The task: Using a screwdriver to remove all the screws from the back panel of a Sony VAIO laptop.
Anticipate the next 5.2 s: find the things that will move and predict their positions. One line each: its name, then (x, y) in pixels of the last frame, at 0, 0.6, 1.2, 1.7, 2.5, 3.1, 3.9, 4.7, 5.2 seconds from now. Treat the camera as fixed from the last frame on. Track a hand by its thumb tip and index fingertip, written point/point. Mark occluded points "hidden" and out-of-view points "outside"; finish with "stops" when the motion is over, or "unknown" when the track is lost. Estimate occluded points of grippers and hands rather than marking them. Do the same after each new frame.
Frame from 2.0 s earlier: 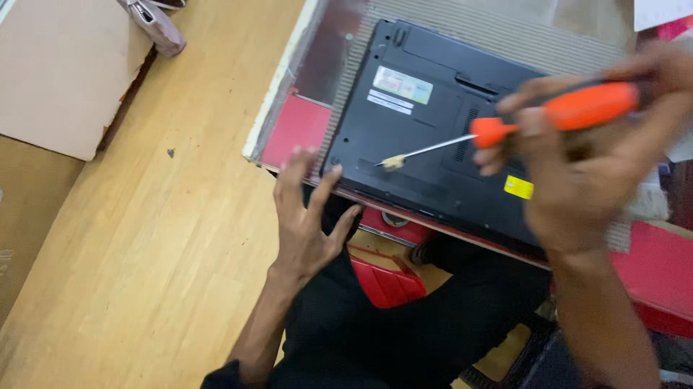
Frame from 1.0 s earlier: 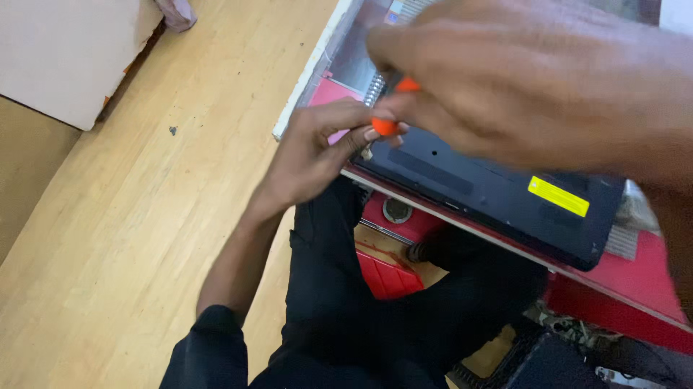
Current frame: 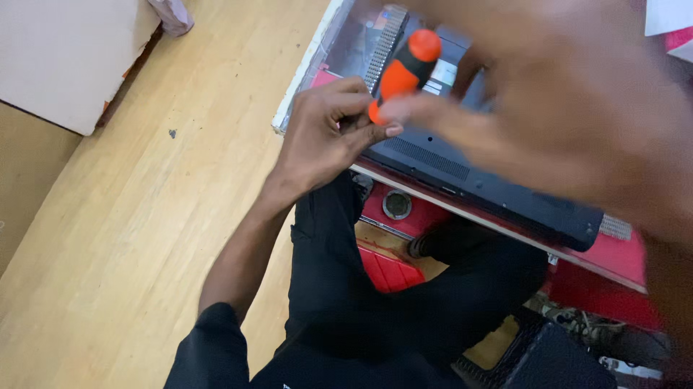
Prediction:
orange and black screwdriver: (382, 106) (436, 82) (396, 100) (369, 110) (366, 106) (386, 95) (396, 93) (380, 101) (373, 91)
left hand: (400, 132)/(370, 140) (362, 134)/(377, 118) (365, 139)/(370, 131) (350, 116)/(359, 113) (393, 140)/(367, 143) (399, 135)/(387, 129) (369, 142)/(370, 140) (352, 134)/(371, 119) (394, 125)/(368, 128)
right hand: (399, 131)/(389, 7) (442, 54)/(473, 35) (393, 96)/(401, 59) (386, 107)/(361, 97) (472, 108)/(414, 81) (380, 121)/(363, 17) (408, 88)/(408, 45) (402, 106)/(397, 90) (393, 85)/(380, 22)

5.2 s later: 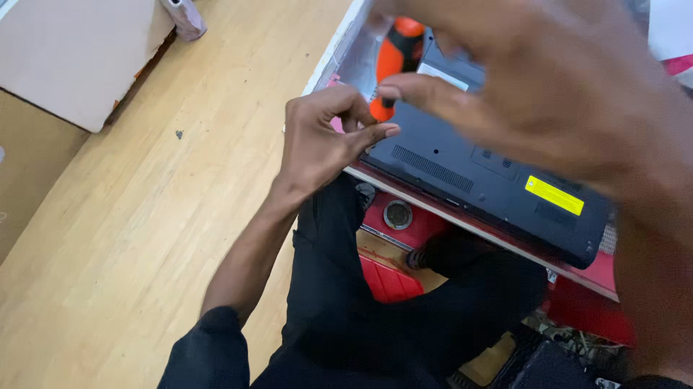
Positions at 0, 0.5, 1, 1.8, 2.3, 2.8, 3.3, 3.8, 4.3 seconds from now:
orange and black screwdriver: (383, 103) (395, 114) (389, 112) (430, 94) (436, 86) (442, 79) (447, 71) (408, 85) (411, 86)
left hand: (402, 136)/(376, 137) (406, 144)/(380, 146) (403, 138)/(376, 146) (364, 160)/(360, 145) (361, 154)/(358, 141) (363, 156)/(360, 141) (363, 159)/(359, 144) (370, 120)/(378, 103) (417, 91)/(425, 100)
right hand: (403, 97)/(393, 39) (451, 93)/(475, 76) (402, 117)/(396, 45) (451, 94)/(461, 45) unknown

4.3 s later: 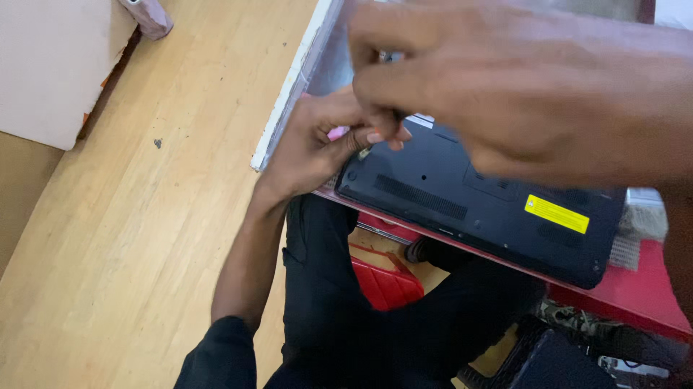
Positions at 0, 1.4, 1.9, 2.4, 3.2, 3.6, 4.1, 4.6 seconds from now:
orange and black screwdriver: (383, 125) (399, 122) (473, 99) (506, 139) (461, 150) (461, 146) (479, 147) (495, 154)
left hand: (391, 135)/(402, 139) (418, 147)/(391, 150) (386, 167)/(390, 162) (447, 193)/(456, 177) (453, 186)/(459, 177) (473, 172)/(450, 165) (488, 179)/(456, 183) (485, 186)/(474, 155)
right hand: (432, 112)/(395, 108) (392, 138)/(392, 49) (499, 61)/(557, 57) (521, 89)/(563, 72) (476, 167)/(455, 118) (501, 158)/(526, 96) (525, 157)/(545, 95) (497, 141)/(527, 93)

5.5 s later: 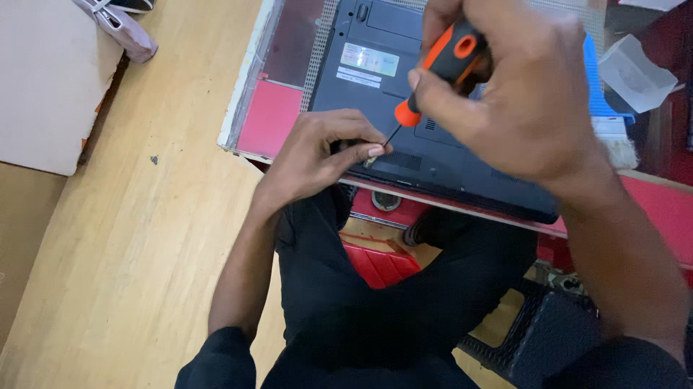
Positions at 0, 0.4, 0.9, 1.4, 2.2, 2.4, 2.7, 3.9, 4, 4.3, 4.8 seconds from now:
orange and black screwdriver: (410, 110) (411, 134) (369, 152) (379, 141) (392, 132) (388, 138) (387, 134) (434, 108) (456, 117) (575, 175) (614, 251)
left hand: (385, 154)/(393, 151) (370, 160)/(379, 166) (385, 167)/(392, 161) (390, 161)/(382, 153) (398, 158)/(367, 162) (391, 156)/(360, 163) (396, 158)/(390, 151) (372, 175)/(375, 168) (375, 171)/(376, 173) (456, 193)/(460, 190) (507, 265)/(520, 264)
right hand: (410, 85)/(438, 61) (364, 155)/(415, 113) (376, 156)/(361, 132) (409, 136)/(364, 134) (397, 150)/(395, 116) (438, 146)/(413, 152) (427, 138)/(381, 129) (455, 98)/(473, 48) (482, 103)/(507, 58) (628, 165)/(679, 128) (688, 260)/outside

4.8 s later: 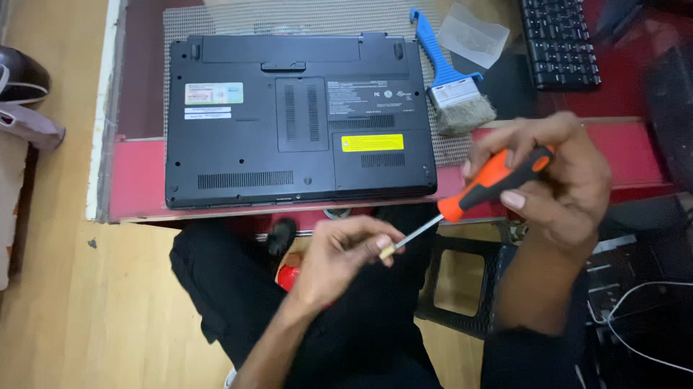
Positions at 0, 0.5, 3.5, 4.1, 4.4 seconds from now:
orange and black screwdriver: (455, 206) (505, 256) (483, 239) (452, 137) (445, 128)
left hand: (392, 246)/(404, 242) (429, 274)/(418, 285) (189, 176)/(190, 151) (197, 105)/(185, 105) (183, 100)/(172, 99)
right hand: (508, 196)/(516, 163) (567, 264)/(591, 236) (440, 243)/(444, 236) (413, 104)/(437, 132) (400, 83)/(430, 117)

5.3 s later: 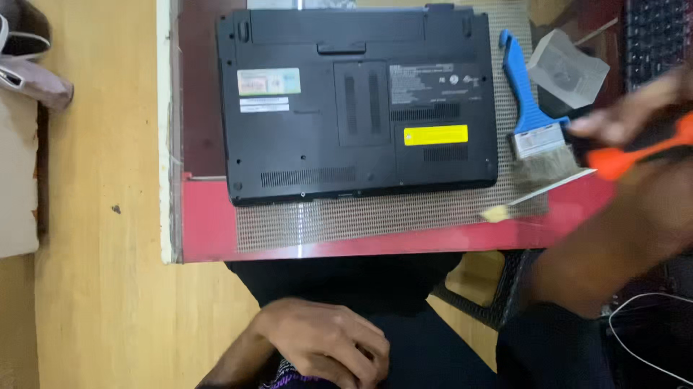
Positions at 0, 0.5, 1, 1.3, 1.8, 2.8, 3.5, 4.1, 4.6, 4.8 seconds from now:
orange and black screwdriver: (614, 162) (406, 167) (389, 182) (391, 189) (383, 189) (382, 168) (436, 171) (589, 183) (497, 172) (491, 168)
left hand: outside (341, 218)/(341, 214) (381, 193)/(392, 197) (380, 204)/(392, 206) (389, 210)/(384, 198) (391, 208)/(398, 194) (365, 211)/(392, 168) (473, 153)/(451, 161) (457, 171)/(453, 163) (453, 171)/(448, 166)
right hand: (677, 139)/(636, 127) (462, 117)/(474, 106) (376, 180)/(447, 146) (432, 248)/(397, 179) (413, 234)/(370, 134) (394, 188)/(406, 108) (450, 143)/(479, 107) (639, 172)/(673, 147) (533, 142)/(570, 140) (525, 139)/(560, 139)

